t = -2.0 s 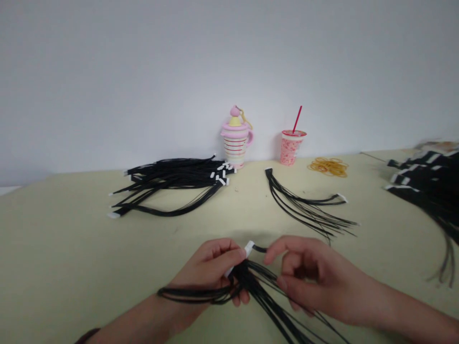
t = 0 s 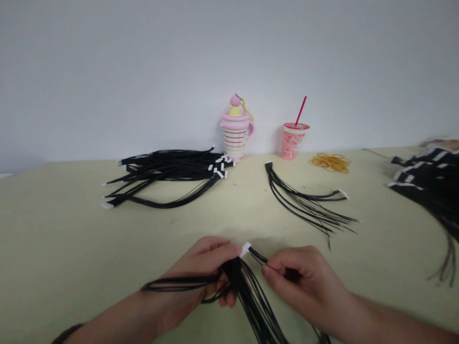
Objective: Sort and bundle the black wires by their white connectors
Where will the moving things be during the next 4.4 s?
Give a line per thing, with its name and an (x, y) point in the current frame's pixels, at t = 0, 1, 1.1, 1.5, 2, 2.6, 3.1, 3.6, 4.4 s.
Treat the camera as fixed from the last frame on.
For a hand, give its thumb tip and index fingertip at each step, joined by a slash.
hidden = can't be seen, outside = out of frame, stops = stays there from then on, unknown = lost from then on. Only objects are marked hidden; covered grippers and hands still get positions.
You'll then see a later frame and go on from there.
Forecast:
black wire bundle with white connectors: (235, 271) (239, 281) (240, 277) (240, 273) (240, 273) (248, 286) (245, 288) (235, 279) (237, 271)
left hand: (247, 246)/(245, 273) (257, 257)/(247, 275) (253, 248)/(247, 268) (250, 245)/(244, 260) (248, 241)/(245, 261) (255, 258)/(246, 272) (259, 258)/(249, 271) (250, 248)/(245, 264) (245, 244)/(244, 267)
right hand: (270, 273)/(287, 291) (270, 282)/(283, 299) (268, 268)/(280, 283) (275, 244)/(279, 236) (259, 287)/(259, 306) (259, 281)/(260, 297) (281, 294)/(277, 308) (370, 217)/(365, 225) (285, 299)/(293, 323)

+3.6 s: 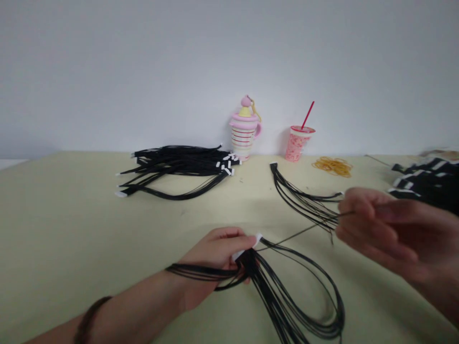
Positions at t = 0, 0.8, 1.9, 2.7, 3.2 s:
black wire bundle with white connectors: (249, 262) (248, 258) (247, 257) (250, 268) (253, 278)
left hand: (260, 238)/(255, 252) (255, 234)/(254, 256) (254, 231)/(252, 252) (263, 239)/(254, 260) (264, 249)/(256, 266)
right hand: (376, 209)/(371, 215) (292, 284)/(300, 304) (301, 269)/(303, 294) (289, 277)/(295, 295) (281, 270)/(286, 281)

